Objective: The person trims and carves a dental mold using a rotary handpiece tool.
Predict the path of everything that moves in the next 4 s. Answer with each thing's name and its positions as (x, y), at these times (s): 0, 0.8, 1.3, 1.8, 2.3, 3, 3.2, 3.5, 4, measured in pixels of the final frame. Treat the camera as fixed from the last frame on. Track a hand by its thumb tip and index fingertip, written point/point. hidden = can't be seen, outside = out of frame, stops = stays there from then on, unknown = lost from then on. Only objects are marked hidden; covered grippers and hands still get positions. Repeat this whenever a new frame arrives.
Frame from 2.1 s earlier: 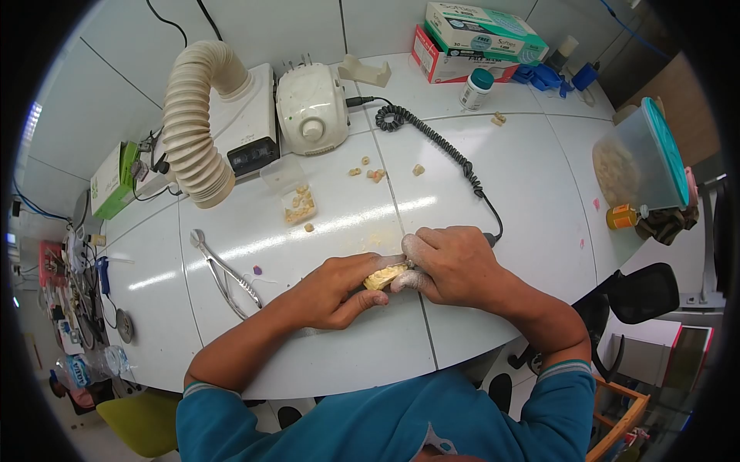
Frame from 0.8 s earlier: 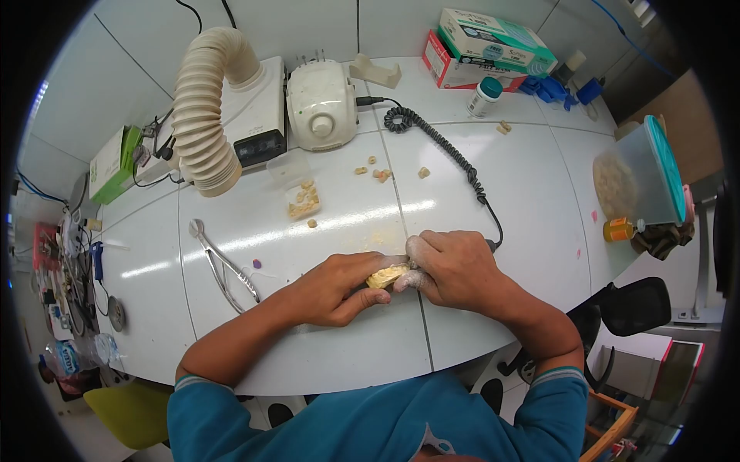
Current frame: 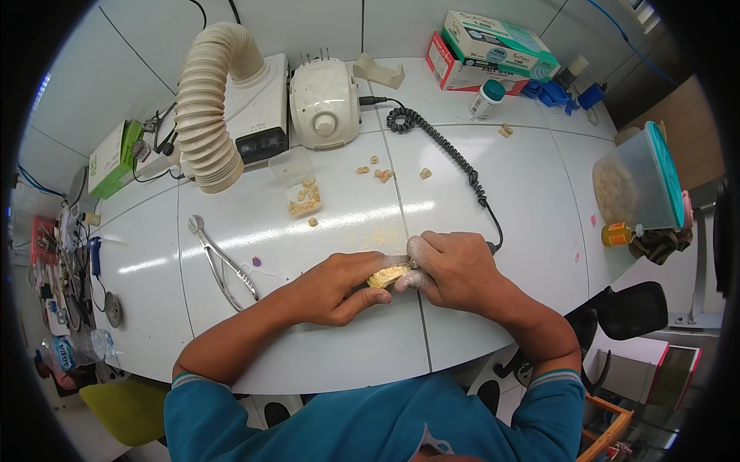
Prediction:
left hand: (388, 301)/(402, 269) (388, 301)/(396, 279) stops

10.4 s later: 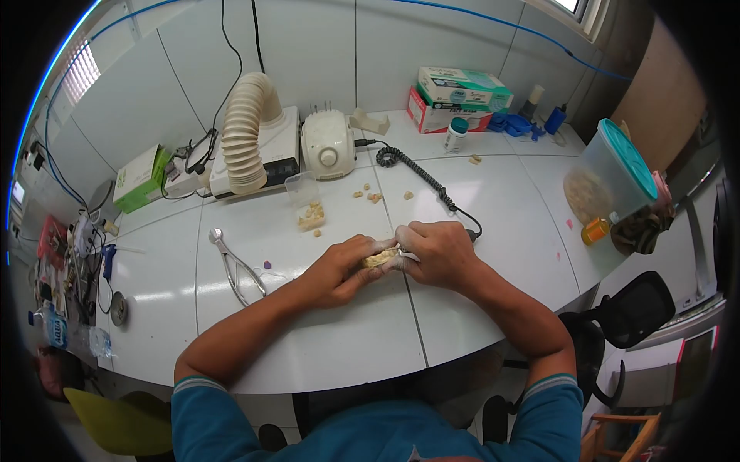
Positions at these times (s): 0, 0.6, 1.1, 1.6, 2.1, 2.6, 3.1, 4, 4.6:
left hand: (379, 275)/(395, 245) (380, 275)/(389, 261) stops

